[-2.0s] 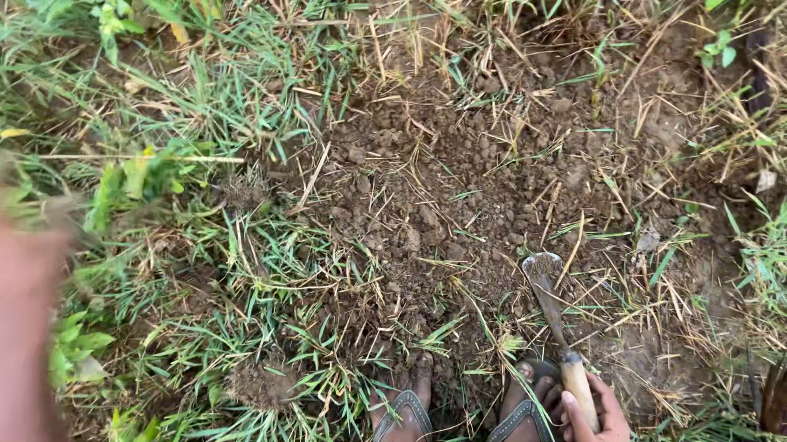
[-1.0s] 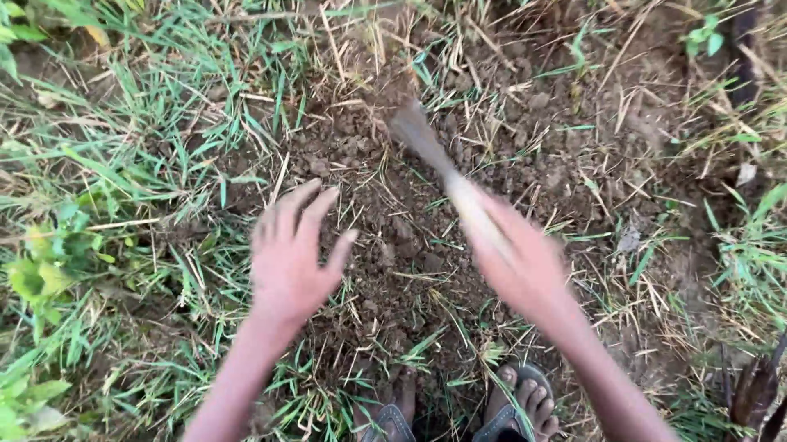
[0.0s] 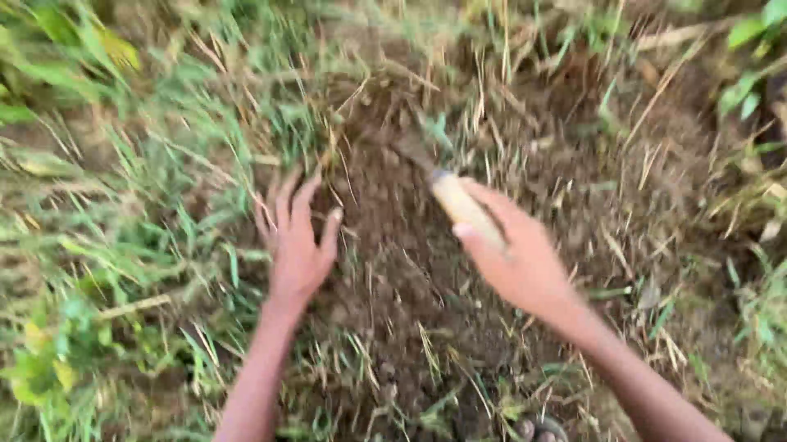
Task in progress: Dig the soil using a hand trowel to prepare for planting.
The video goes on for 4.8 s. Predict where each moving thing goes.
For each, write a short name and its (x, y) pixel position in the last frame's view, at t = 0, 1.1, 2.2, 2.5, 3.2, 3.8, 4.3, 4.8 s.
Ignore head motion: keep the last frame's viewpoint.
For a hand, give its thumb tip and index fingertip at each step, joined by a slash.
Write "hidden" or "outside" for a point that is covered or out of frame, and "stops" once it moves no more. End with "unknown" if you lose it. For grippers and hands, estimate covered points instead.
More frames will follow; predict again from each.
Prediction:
hand trowel with wooden handle: (437, 176) (436, 22) (460, 106) (554, 245) (506, 68) (558, 211) outside outside
left hand: (343, 216)/(318, 179) (347, 212)/(317, 161) (463, 85)/(458, 15) (337, 126)/(336, 94) (331, 120)/(324, 89) (369, 183)/(368, 156) (300, 161)/(280, 109) (292, 157)/(280, 115)
right hand: (468, 239)/(470, 191) (438, 63)/(466, 0) (466, 158)/(473, 109) (594, 305)/(592, 256) (507, 95)/(521, 81) (561, 252)/(577, 241) (454, 37)/(453, 6) outside

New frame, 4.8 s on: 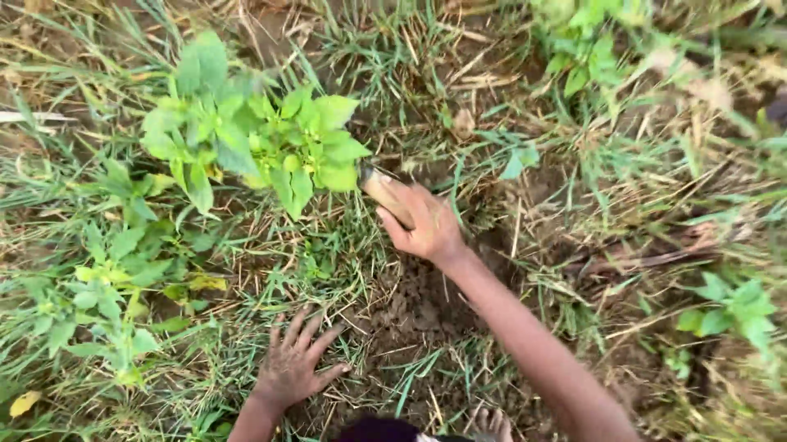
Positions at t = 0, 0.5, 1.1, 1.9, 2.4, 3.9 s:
hand trowel with wooden handle: (371, 179) (390, 177) (499, 292) (434, 249) (418, 210) (406, 299)
left hand: (346, 367)/(337, 323) (333, 334)/(333, 310) (381, 182)/(373, 143) (396, 162)/(359, 147) (394, 177)/(377, 181) (359, 274)/(343, 241)
right hand: (381, 212)/(387, 182) (397, 211)/(407, 174) (518, 358)/(530, 314) (444, 304)/(457, 272) (423, 256)/(435, 219) (428, 351)/(423, 314)

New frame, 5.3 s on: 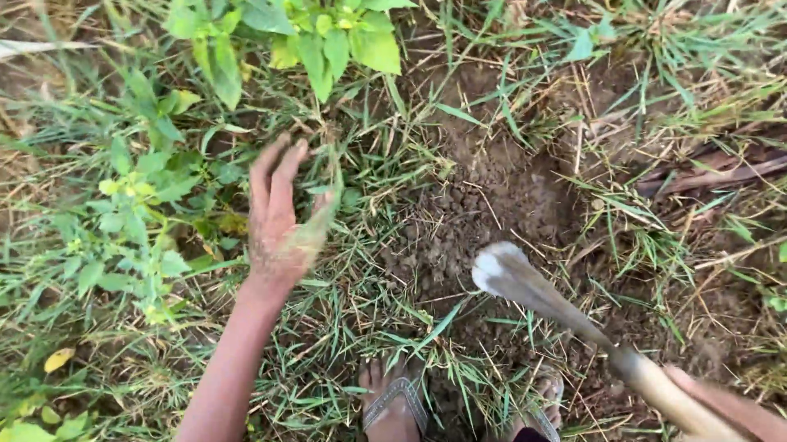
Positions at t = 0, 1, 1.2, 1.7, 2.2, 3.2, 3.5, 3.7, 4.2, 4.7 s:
hand trowel with wooden handle: (612, 351) (509, 315) (602, 320) (542, 180) (561, 303) (554, 196) (529, 213) (534, 340) (666, 228) (555, 218)
clump of grass: (322, 196) (335, 166) (305, 289) hidden hidden hidden hidden hidden hidden hidden
left hand: (330, 186)/(295, 140) (341, 183)/(322, 176) (302, 312)/(275, 316) (210, 258)/(187, 219) (515, 147)/(518, 95) (536, 131)/(553, 108) (550, 139)/(525, 139) (490, 109)/(476, 126) (341, 124)/(298, 95) (590, 248)/(572, 243)
right hand: (630, 390)/(624, 339) (550, 378)/(554, 330) (632, 398)/(643, 350) (562, 270)/(584, 234) (571, 363)/(588, 330) (543, 244)/(576, 203) (508, 258)/(536, 230) (546, 388)/(557, 342) (672, 300)/(695, 254) (551, 270)/(561, 237)

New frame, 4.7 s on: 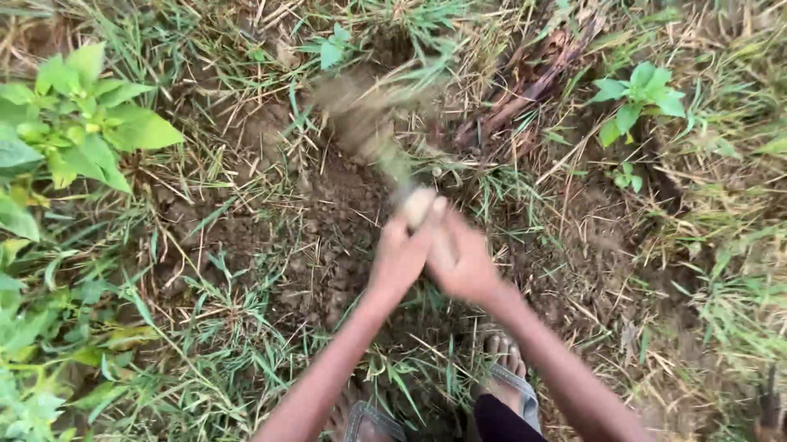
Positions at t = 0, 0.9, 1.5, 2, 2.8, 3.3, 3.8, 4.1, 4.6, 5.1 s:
hand trowel with wooden handle: (408, 196) (309, 333) (336, 103) (282, 231) (220, 268) (452, 20) (240, 317) (245, 183) (313, 114) (258, 162)
left hand: (440, 208)/(438, 210) (335, 384)/(303, 330) (344, 161)/(331, 156) (273, 294)/(249, 238) (217, 333)/(195, 280) (435, 89)/(420, 37) (250, 392)/(212, 347) (241, 238)/(242, 209) (316, 174)/(287, 132) (259, 224)/(226, 170)
right hand: (425, 241)/(425, 209) (459, 304)/(454, 272) outside (558, 197)/(563, 171) (529, 231)/(533, 211) (571, 263)/(573, 248) (469, 317)/(465, 300) (505, 304)/(501, 287) (485, 317)/(484, 300) (487, 305)/(481, 297)

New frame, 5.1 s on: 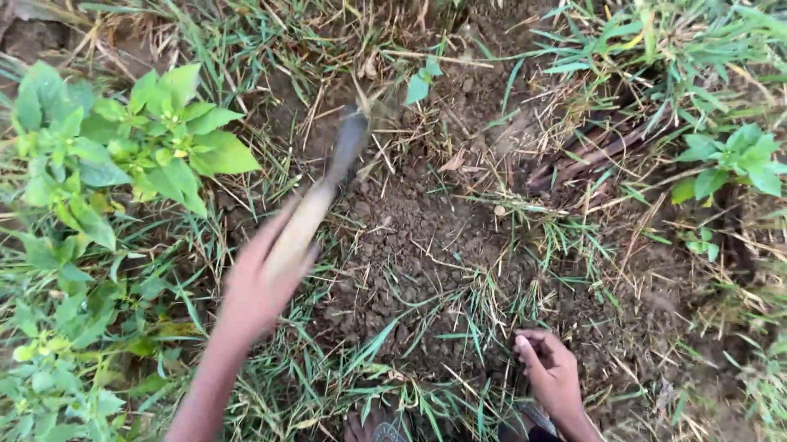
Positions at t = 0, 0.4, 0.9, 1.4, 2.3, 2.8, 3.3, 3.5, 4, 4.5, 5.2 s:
hand trowel with wooden handle: (326, 188) (357, 134) (317, 297) (401, 131) (345, 331) (521, 67) (331, 376) (349, 316) (420, 247) (242, 391) (287, 344)
left hand: (319, 251)/(295, 193) (352, 199)/(331, 187) (315, 375)/(301, 340) (403, 193)/(386, 178) (343, 399)/(326, 359) (476, 133)/(468, 95) (333, 434)/(322, 381) (345, 370)/(334, 324) (419, 285)/(402, 269) outside/(256, 418) (321, 399)/(294, 379)
right hand: (521, 343)/(516, 333) (517, 316)/(526, 330) (568, 177)/(583, 150) (493, 178)/(519, 127) (624, 347)/(637, 330) (585, 338)/(592, 324) (555, 346)/(560, 330) (575, 348)/(579, 330) (533, 337)/(537, 321) (546, 305)/(551, 287) (446, 335)/(439, 269)

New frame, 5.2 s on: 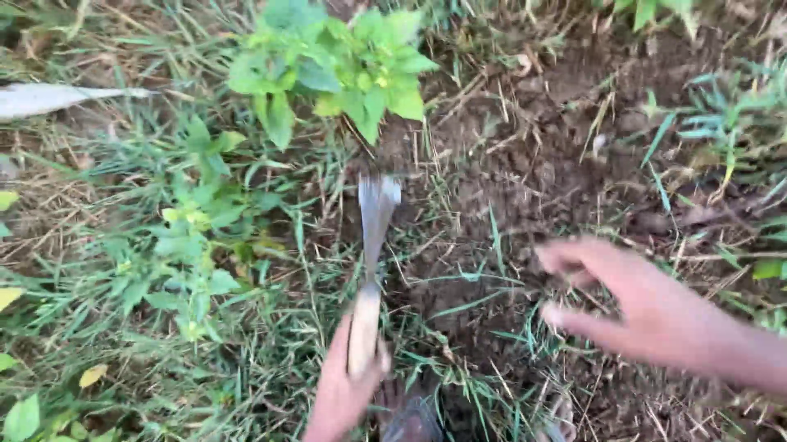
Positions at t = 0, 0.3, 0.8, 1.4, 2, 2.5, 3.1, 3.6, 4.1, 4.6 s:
hand trowel with wooden handle: (370, 286) (367, 242) (391, 141) (371, 238) (367, 339) (367, 247) (355, 68) (358, 319) (389, 161) (386, 298)
bright green broad-leaved weed: (375, 68) (368, 35) (381, 39) (396, 53) (398, 56) (411, 75) (411, 90) (444, 57) (538, 9) hidden
left hand: (384, 346)/(372, 317) (377, 313)/(358, 265) (401, 197)/(382, 175) (393, 303)/(369, 260) (374, 396)/(350, 346) (379, 305)/(368, 273) (376, 136)/(367, 117) (371, 378)/(338, 329) (401, 224)/(371, 175) (397, 357)/(373, 313)
right hand: (548, 313)/(545, 257) (339, 67)/(345, 40) (362, 21)/(362, 47) (396, 24)/(389, 56) (397, 33)/(391, 74) (406, 44)/(388, 85) (419, 46)/(430, 22) (465, 21)/(436, 51) outside/(504, 63) (605, 349)/(608, 283)

